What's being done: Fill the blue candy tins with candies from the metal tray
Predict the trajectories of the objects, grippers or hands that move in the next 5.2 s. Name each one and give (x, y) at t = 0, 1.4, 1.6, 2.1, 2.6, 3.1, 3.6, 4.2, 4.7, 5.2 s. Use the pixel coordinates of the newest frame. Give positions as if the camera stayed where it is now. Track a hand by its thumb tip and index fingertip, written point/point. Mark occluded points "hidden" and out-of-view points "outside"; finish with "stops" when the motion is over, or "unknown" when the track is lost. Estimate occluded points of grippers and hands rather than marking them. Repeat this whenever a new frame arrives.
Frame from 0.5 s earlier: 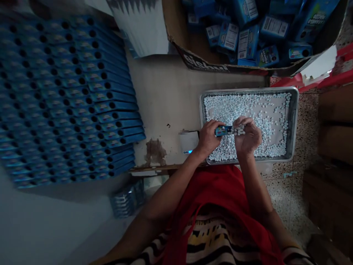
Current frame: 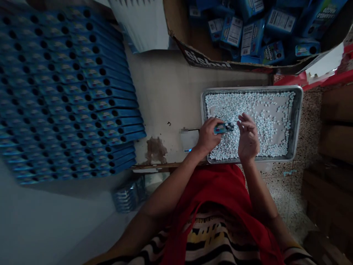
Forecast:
blue candy tin: (224, 128) (223, 131) (226, 132) (225, 133) (217, 134) (183, 141) (181, 142) (183, 139) (177, 141) (176, 139)
left hand: (219, 132)/(224, 126) (218, 134)/(225, 128) (225, 137)/(226, 129) (223, 136)/(224, 130) (218, 139)/(217, 130) (180, 148)/(182, 137) (179, 146)/(174, 133) (175, 138)/(174, 139) (174, 140)/(170, 138) (161, 153)/(160, 152)
right hand: (246, 132)/(237, 128) (233, 128)/(237, 129) (245, 130)/(246, 131) (230, 139)/(226, 133) (244, 132)/(245, 130) (236, 130)/(234, 127) (181, 147)/(176, 148) (229, 132)/(230, 130) (229, 134)/(227, 126) (231, 132)/(233, 128)

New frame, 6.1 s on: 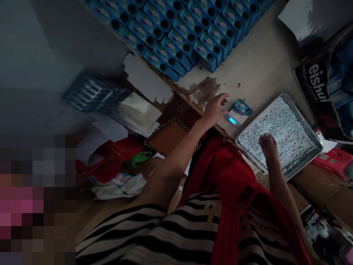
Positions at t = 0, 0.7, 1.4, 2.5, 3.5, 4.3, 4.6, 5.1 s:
blue candy tin: (243, 108) (263, 128) (242, 114) (198, 67) stops
blue candy tin: (329, 88) (329, 88) (329, 88) hidden hidden outside (290, 115) (287, 133)
left hand: (227, 112)/(230, 97) (254, 124)/(262, 125) (242, 119)/(240, 109) (228, 108)/(226, 100) (236, 87)/(247, 74) (331, 83)/(339, 73) (280, 118)/(275, 109) (278, 135)/(273, 127)
right hand: (264, 135)/(264, 137) (269, 129)/(266, 129) (264, 119)/(256, 120) (256, 119)/(256, 122) (270, 125)/(263, 130) (277, 132)/(278, 129) (274, 131)/(275, 126) (276, 140)/(279, 136)

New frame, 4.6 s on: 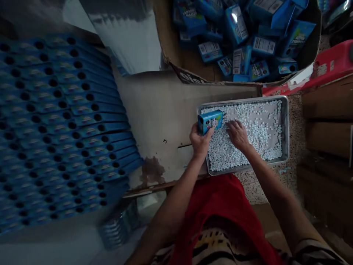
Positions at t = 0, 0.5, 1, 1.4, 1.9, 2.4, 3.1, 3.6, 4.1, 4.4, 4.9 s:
blue candy tin: (211, 121) (235, 124) (227, 127) (227, 134) (224, 135) (224, 133) (214, 134) (223, 137) (223, 140) (217, 140) (220, 145)
left hand: (212, 127)/(203, 123) (235, 131)/(227, 125) (226, 131)/(228, 123) (223, 137)/(228, 129) (221, 138)/(227, 129) (222, 137)/(224, 128) (213, 137)/(212, 130) (221, 137)/(223, 131) (218, 141)/(220, 135) (217, 143)/(215, 136) (217, 147)/(219, 140)
right hand: (231, 128)/(228, 122) (239, 133)/(241, 124) (251, 129)/(250, 131) (259, 123)/(249, 128) (260, 126)/(245, 130) (255, 132)/(240, 133) (232, 132)/(232, 129) (235, 140)/(226, 130) (242, 123)/(244, 114) (232, 127)/(233, 122) (231, 147)/(222, 139)

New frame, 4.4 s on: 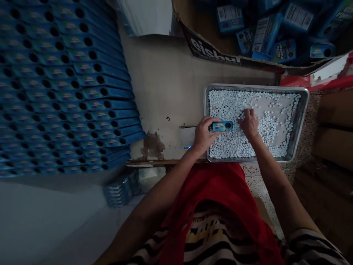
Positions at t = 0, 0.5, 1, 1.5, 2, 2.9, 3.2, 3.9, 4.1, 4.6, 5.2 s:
blue candy tin: (222, 127) (224, 132) (222, 129) (220, 130) (224, 133) (178, 142) (178, 144) (173, 142) (173, 142) (173, 142) (176, 143)
left hand: (221, 130)/(221, 122) (220, 134)/(224, 127) (224, 133)/(224, 125) (219, 133)/(219, 125) (222, 135)/(225, 128) (181, 145)/(180, 135) (181, 148)/(176, 135) (163, 164)/(157, 156) (164, 161)/(156, 152) (176, 149)/(162, 136) (190, 141)/(193, 138)
right hand: (240, 117)/(242, 111) (236, 137)/(227, 127) (245, 135)/(244, 129) (240, 128)/(239, 125) (235, 134)/(237, 129) (237, 131)/(240, 140) (218, 142)/(219, 142) (194, 143)/(195, 138) (189, 145)/(191, 140) (189, 145)/(195, 142) (204, 132)/(207, 132)

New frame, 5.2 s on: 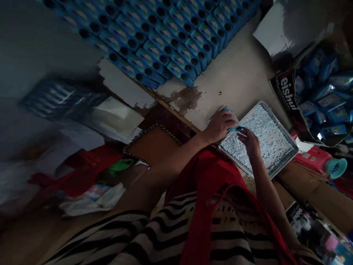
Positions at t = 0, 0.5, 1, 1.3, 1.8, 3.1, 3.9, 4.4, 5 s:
blue candy tin: (231, 121) (234, 121) (233, 118) (227, 123) (174, 91) hidden (175, 86) stops
blue candy tin: hidden hidden hidden hidden hidden (319, 111) (236, 151) (235, 138) (253, 128)
left hand: (231, 127)/(236, 126) (234, 133)/(237, 135) (229, 123)/(233, 119) (231, 126)/(227, 119) (170, 96)/(177, 90) (246, 106)/(250, 107) (231, 159)/(239, 146) (240, 142)/(235, 136) (254, 132)/(248, 121)
right hand: (246, 129)/(244, 130) (245, 129)/(242, 129) (240, 121)/(239, 120) (237, 120)/(237, 124) unknown

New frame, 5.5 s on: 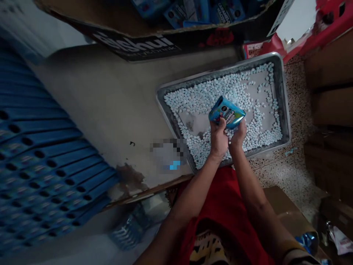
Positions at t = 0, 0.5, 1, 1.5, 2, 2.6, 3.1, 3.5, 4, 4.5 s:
blue candy tin: (227, 113) (201, 122) (202, 125) (202, 125) (186, 124) (189, 130) (196, 135) (197, 135) (198, 136) (188, 136)
left hand: (219, 117)/(217, 111) (198, 128)/(193, 121) (201, 131)/(195, 122) (201, 133)/(195, 125) (193, 130)/(184, 124) (193, 133)/(183, 126) (198, 137)/(196, 130) (199, 137)/(194, 130) (196, 140)/(194, 133) (192, 140)/(187, 132)

